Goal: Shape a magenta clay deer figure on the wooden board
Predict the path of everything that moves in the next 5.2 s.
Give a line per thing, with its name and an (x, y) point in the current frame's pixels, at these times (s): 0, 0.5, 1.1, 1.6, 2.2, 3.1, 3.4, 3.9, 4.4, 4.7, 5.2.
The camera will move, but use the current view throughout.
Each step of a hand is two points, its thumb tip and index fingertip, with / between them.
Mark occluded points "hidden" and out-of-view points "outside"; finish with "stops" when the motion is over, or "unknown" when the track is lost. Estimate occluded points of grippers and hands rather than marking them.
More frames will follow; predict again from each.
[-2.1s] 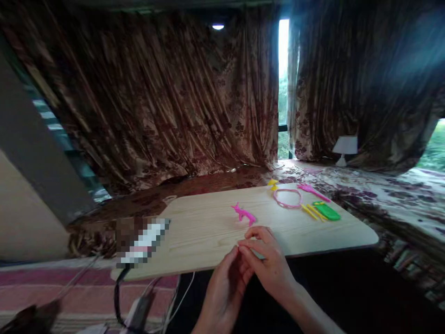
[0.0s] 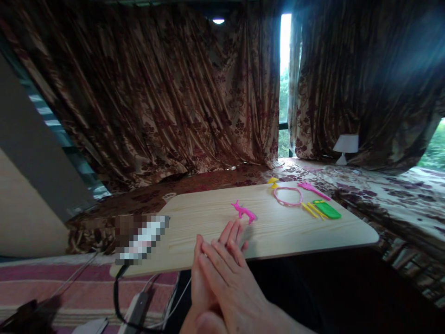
small magenta clay strip: hidden (241, 248) (246, 247) (248, 246) (250, 247) (251, 246) (257, 251) (255, 242) (257, 240) (248, 242) (246, 244)
left hand: (208, 236)/(233, 224) (243, 247)/(245, 242) (248, 250)/(245, 244) (248, 251)/(247, 243) (248, 252)/(247, 245) (246, 246)/(247, 243) (256, 252)/(257, 246) (236, 244)/(258, 233) (254, 241)/(257, 237) (246, 244)/(251, 242) (241, 250)/(246, 236)
right hand: (205, 302)/(201, 250) (254, 229)/(244, 221) (256, 250)/(250, 248) (259, 249)/(253, 247) (260, 254)/(252, 243) (260, 250)/(255, 251) (260, 227)/(249, 214) (256, 219)/(249, 206) (268, 218)/(260, 210) (267, 250)/(258, 235) (251, 261)/(250, 242)

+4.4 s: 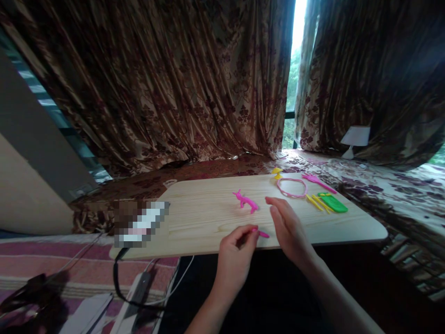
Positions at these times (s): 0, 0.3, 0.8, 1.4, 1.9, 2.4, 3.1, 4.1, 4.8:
small magenta clay strip: (261, 233) (250, 234) (248, 236) (249, 239) (245, 232) (247, 234) stops
left hand: (258, 234)/(261, 230) (248, 236)/(253, 234) (243, 241)/(249, 228) (243, 241)/(246, 223) (243, 243)/(244, 223) (242, 241)/(245, 226) (242, 239)/(247, 233) (236, 241)/(245, 228) (234, 243)/(244, 228)
right hand: (275, 211)/(266, 201) (270, 243)/(262, 228) (253, 253)/(252, 234) (248, 262)/(251, 235) (249, 256)/(253, 232) (250, 260)/(253, 232) (256, 259)/(258, 232) (249, 262)/(251, 235) (247, 264)/(248, 235)

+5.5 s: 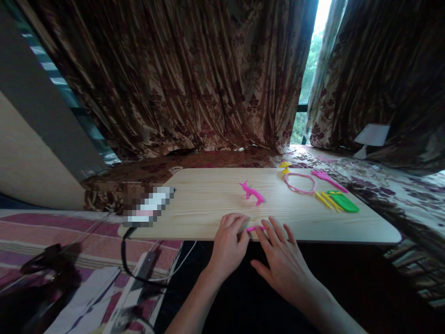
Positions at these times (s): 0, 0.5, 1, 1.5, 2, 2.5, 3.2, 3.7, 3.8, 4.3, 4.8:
left hand: (243, 230)/(251, 219) (248, 231)/(254, 223) stops
right hand: (252, 256)/(254, 228) (258, 249)/(259, 224) (260, 251)/(258, 227) (262, 244)/(264, 219) (258, 250)/(261, 223) (254, 251)/(256, 225) (260, 249)/(260, 227) (260, 252)/(258, 229) (258, 250)/(257, 227) (264, 247)/(264, 225) (262, 249)/(262, 227)

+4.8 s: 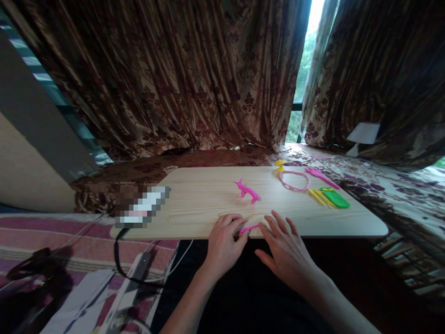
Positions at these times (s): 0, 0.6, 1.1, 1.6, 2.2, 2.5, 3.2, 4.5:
small magenta clay strip: (249, 228) (248, 226) (274, 238) (265, 279) (267, 261) (262, 233) (260, 224) (260, 229)
left hand: (246, 229)/(249, 221) (245, 228)/(249, 225) (255, 238)/(260, 235) (243, 251)/(246, 252) (258, 248)/(265, 244) (260, 238)/(267, 235) (247, 233)/(256, 219) (248, 236)/(254, 229)
right hand: (257, 245)/(257, 224) (262, 238)/(256, 222) (273, 240)/(267, 232) (275, 258)/(267, 260) (276, 263)/(267, 269) (272, 236)/(261, 225) (260, 230)/(249, 219) (260, 237)/(252, 223)

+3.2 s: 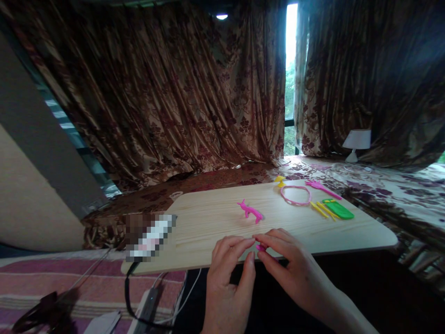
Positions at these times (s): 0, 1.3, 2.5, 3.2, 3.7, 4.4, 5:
small magenta clay strip: (261, 248) (261, 252) (264, 252) (275, 253) (273, 253) (273, 223) (277, 225)
left hand: (251, 257)/(257, 243) (252, 260)/(257, 253) (253, 262)/(258, 251) (253, 265)/(262, 245) (256, 252)/(260, 250) (258, 214)/(265, 211) (262, 216)/(265, 211)
right hand: (262, 253)/(252, 243) (263, 260)/(254, 247) (266, 256)/(256, 250) (267, 253)/(259, 249) (266, 256)/(257, 247) (266, 216)/(266, 214) (269, 217)/(268, 220)

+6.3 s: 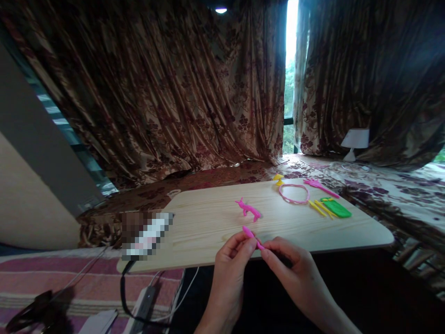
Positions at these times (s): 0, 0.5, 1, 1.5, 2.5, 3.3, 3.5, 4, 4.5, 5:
small magenta clay strip: (253, 238) (257, 237) (252, 236) (256, 238) (259, 242) (259, 244) (256, 244) (257, 247) (263, 247) (264, 248)
left hand: (255, 242)/(254, 237) (253, 236)/(254, 236) (248, 237)/(251, 237) (253, 242)/(256, 240) (255, 244)/(253, 237) (258, 246)/(260, 242) (253, 244)/(259, 245) (255, 247)/(257, 244) (255, 247)/(258, 244) (257, 248)/(262, 250)
right hand: (264, 252)/(258, 254) (260, 240)/(255, 237) (259, 244)/(256, 232) (262, 244)/(258, 247) (266, 247)/(258, 240) (266, 248)/(259, 247) (268, 252)/(260, 238) (270, 252)/(261, 250) (267, 253)/(259, 248) (266, 259)/(259, 243)

